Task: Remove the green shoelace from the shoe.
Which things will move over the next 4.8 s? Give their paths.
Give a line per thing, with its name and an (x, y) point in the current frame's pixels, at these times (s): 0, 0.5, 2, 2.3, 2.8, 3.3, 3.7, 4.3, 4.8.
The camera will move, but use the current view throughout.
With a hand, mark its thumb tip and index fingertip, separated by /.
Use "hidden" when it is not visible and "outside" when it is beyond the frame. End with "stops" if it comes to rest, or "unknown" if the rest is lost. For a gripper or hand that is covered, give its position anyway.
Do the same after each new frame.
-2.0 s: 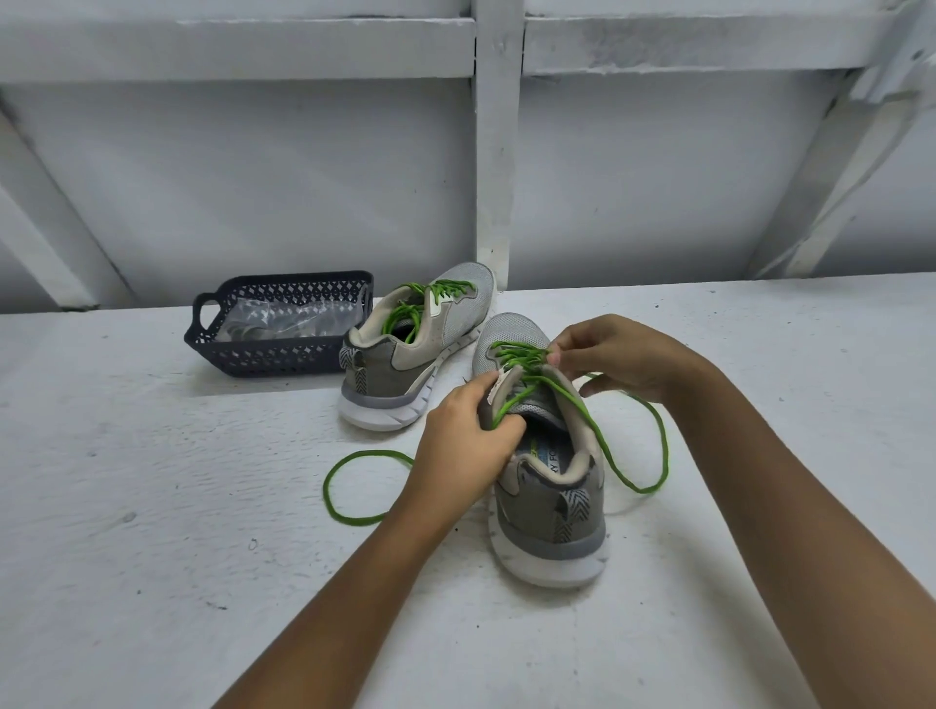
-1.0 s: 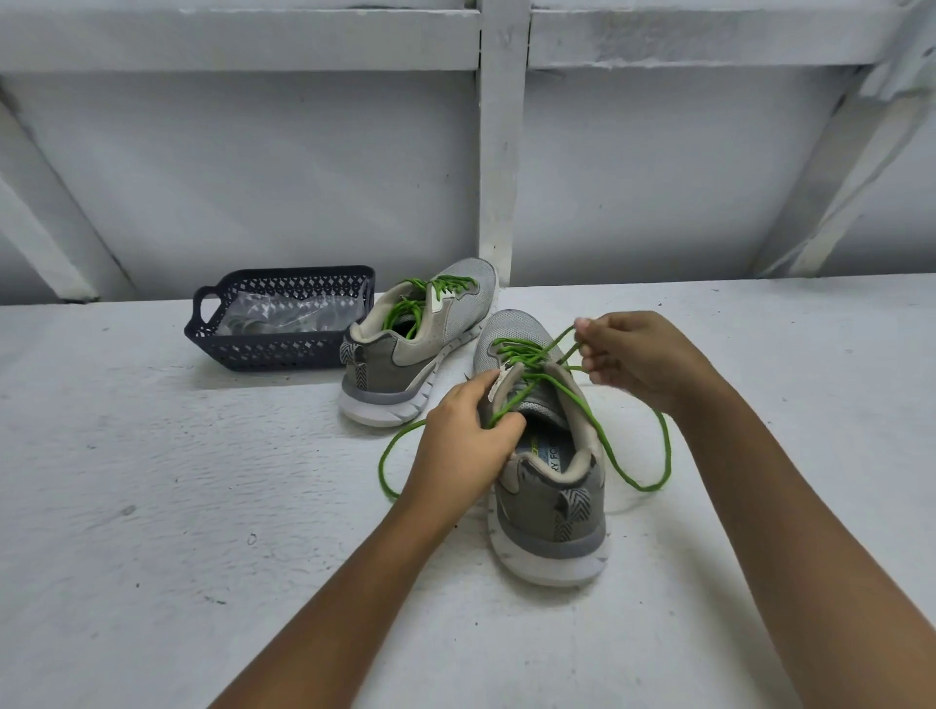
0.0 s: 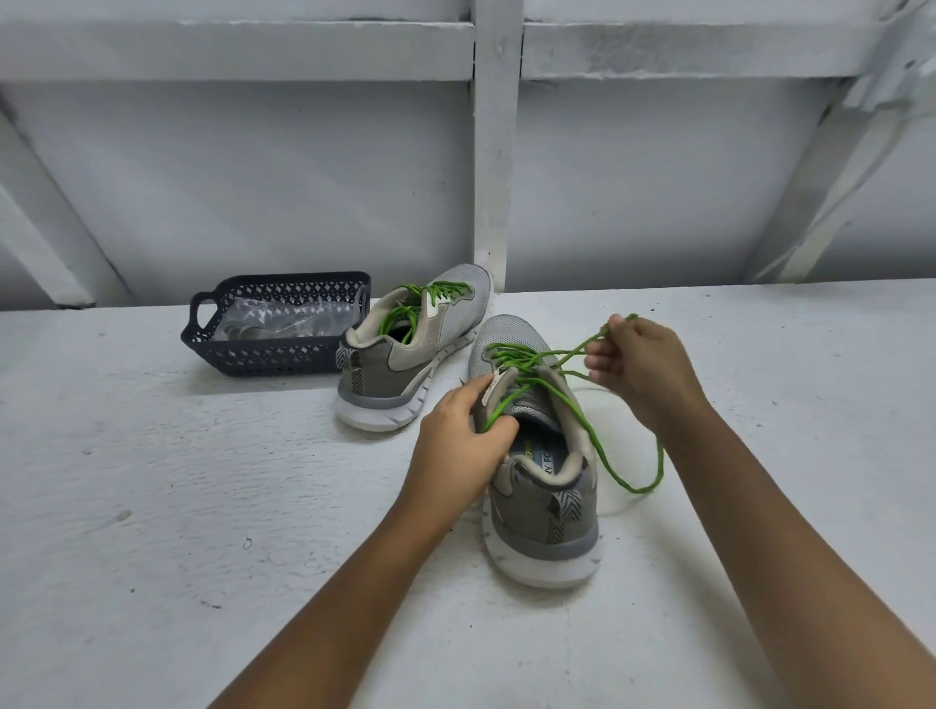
green shoelace: (547, 365) (557, 365) (554, 367) (538, 365) (536, 365) (533, 364) (526, 362) (525, 363) (514, 358)
left hand: (509, 418)/(503, 373) (508, 420)/(504, 373) (526, 403)/(505, 378) (498, 364)/(512, 360) (502, 344)/(508, 358) (503, 363)/(498, 373) (467, 327)/(485, 337) (481, 346)/(492, 351) (418, 307)/(424, 306)
right hand: (610, 314)/(599, 334) (615, 310)/(604, 322) (588, 362)/(579, 408) (557, 379)/(554, 390) stops

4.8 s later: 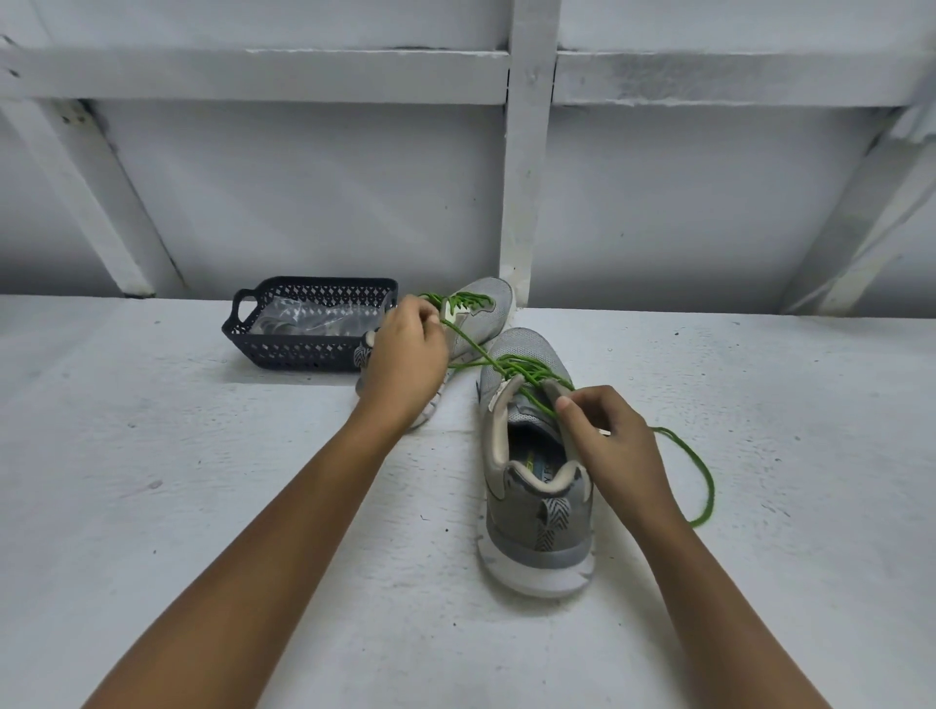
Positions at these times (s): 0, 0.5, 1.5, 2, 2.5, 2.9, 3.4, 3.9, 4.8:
left hand: (434, 314)/(441, 313) (472, 339)/(468, 351) (496, 369)/(499, 357) (483, 357)/(490, 318) (438, 339)/(437, 350) (478, 356)/(486, 341) (483, 360)/(505, 366) (477, 375)/(501, 347) (512, 402)/(507, 368)
right hand: (560, 398)/(562, 408) (560, 397)/(562, 408) (560, 397)/(561, 407) (561, 398)/(559, 406) (562, 398)/(559, 407) (560, 398)/(560, 406) (561, 398)/(560, 407) (560, 386)/(560, 372) (575, 357)/(569, 382)

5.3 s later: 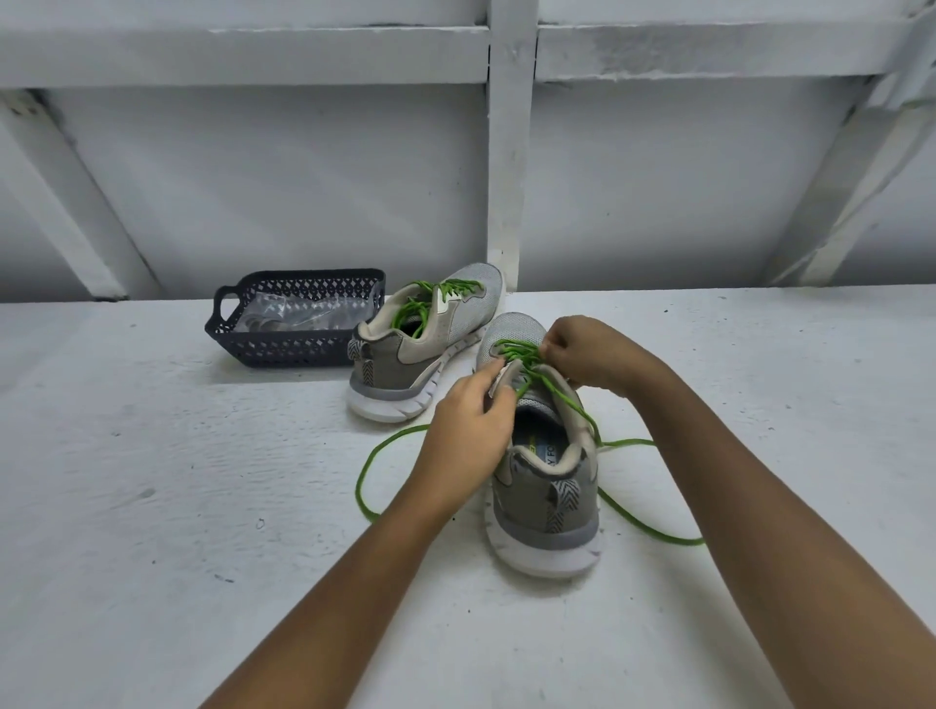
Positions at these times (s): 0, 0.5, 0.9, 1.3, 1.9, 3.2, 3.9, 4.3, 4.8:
green shoelace: (529, 365) (532, 367) (533, 367) (535, 367) (536, 365) (541, 364) (554, 361) (547, 363) (544, 369)
right hand: (544, 343)/(552, 362) (549, 357)/(549, 364) (551, 335)/(554, 347) (549, 354)/(554, 365) (588, 303)/(589, 323) (572, 329)/(568, 345) (618, 294)/(607, 308) (569, 335)/(565, 350) (550, 357)/(554, 371)

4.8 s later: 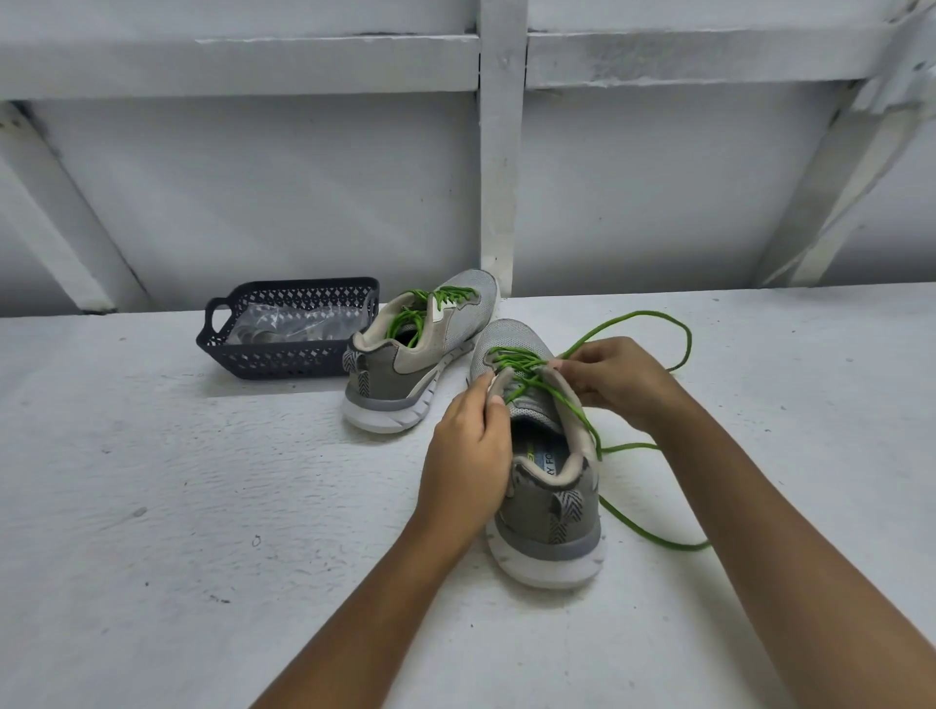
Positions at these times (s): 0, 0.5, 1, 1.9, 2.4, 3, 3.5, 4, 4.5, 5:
green shoelace: (541, 376) (540, 375) (546, 377) (533, 366) (529, 365) (520, 362) (517, 362) (523, 362) (525, 363) (516, 361)
left hand: (496, 390)/(503, 364) (493, 391)/(499, 364) (497, 390)/(500, 364) (506, 334)/(507, 347) (508, 327)/(494, 327) (473, 298)/(475, 274) (454, 278)/(452, 306) (487, 338)/(487, 349) (494, 359)/(503, 355) (447, 312)/(455, 285)
right hand: (547, 363)/(551, 378) (549, 359)/(550, 371) (601, 349)/(583, 357) (554, 370)/(543, 378) stops

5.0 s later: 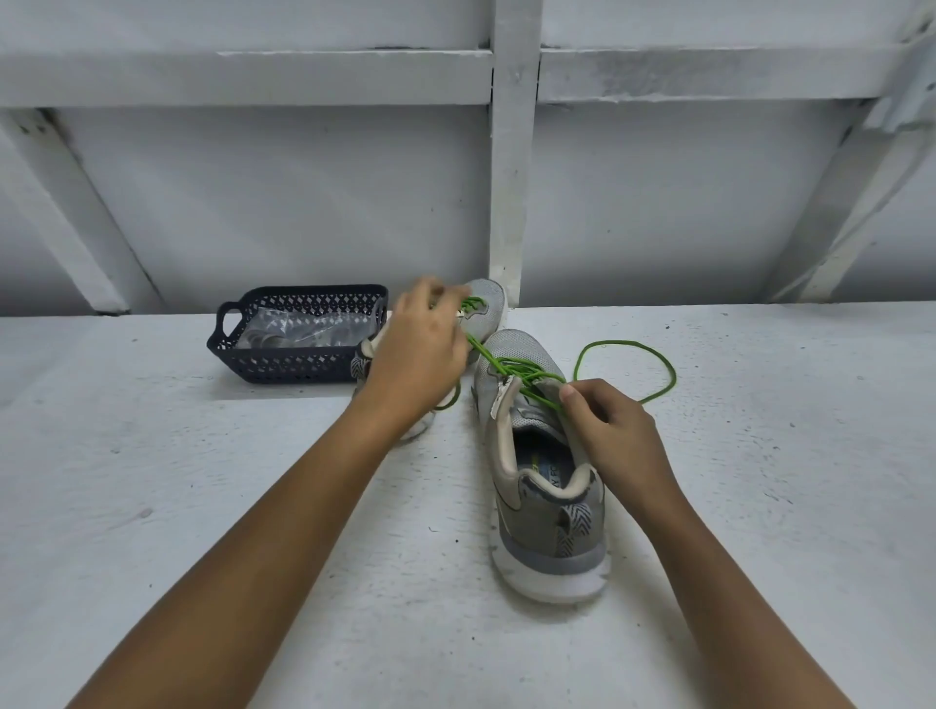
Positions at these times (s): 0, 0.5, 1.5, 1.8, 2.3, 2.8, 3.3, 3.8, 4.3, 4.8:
left hand: (455, 321)/(464, 294) (435, 310)/(434, 309) (422, 452)/(399, 476) (477, 361)/(492, 340) (530, 398)/(527, 400) (537, 450)/(505, 373) (529, 450)/(505, 384) (525, 445)/(506, 386) stops
right hand: (563, 386)/(551, 395) (562, 385)/(553, 394) (570, 380)/(561, 362) (555, 371)/(562, 381) (542, 414)/(546, 422) (541, 369)/(541, 378) (541, 351)/(542, 351) (553, 348)/(555, 359) (560, 329)/(567, 357) (564, 335)/(560, 357)

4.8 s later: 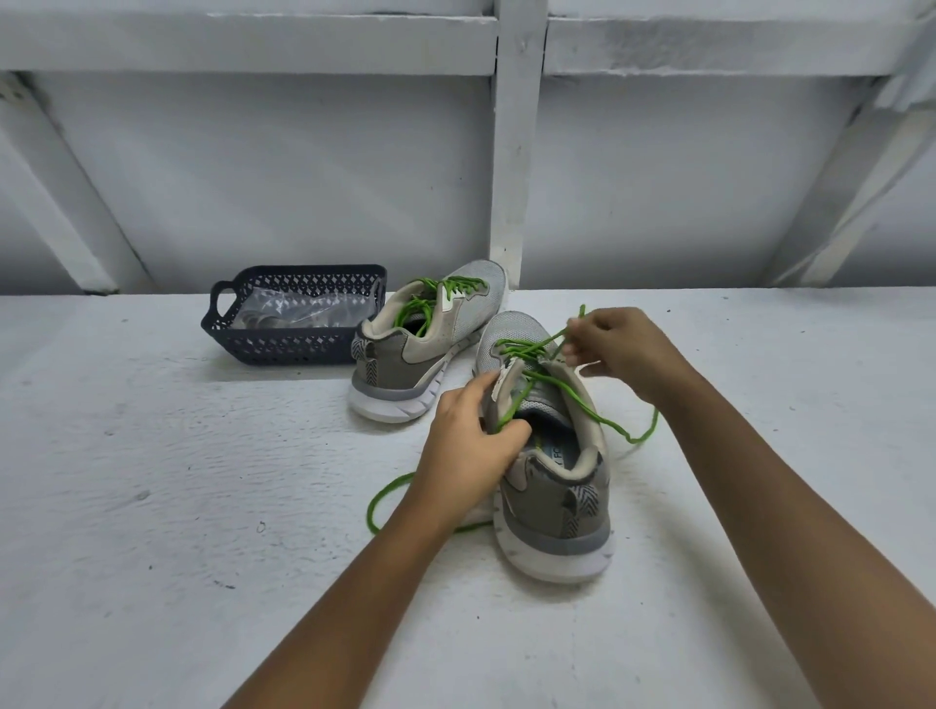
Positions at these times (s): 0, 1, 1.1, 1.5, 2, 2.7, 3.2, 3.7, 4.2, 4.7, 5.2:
left hand: (525, 426)/(506, 370) (525, 426)/(507, 372) (525, 426)/(507, 372) (525, 424)/(509, 371) (529, 426)/(508, 372) (528, 426)/(508, 371) (537, 397)/(509, 377) (511, 352)/(513, 358) (511, 317)/(521, 324) (501, 339)/(502, 346) (511, 298)/(522, 275)
right hand: (568, 316)/(564, 339) (543, 352)/(546, 365) (563, 326)/(563, 339) (544, 349)/(552, 370) (549, 343)/(549, 361) (558, 344)/(563, 360) (578, 337)/(577, 374) (561, 371)/(559, 376) stops

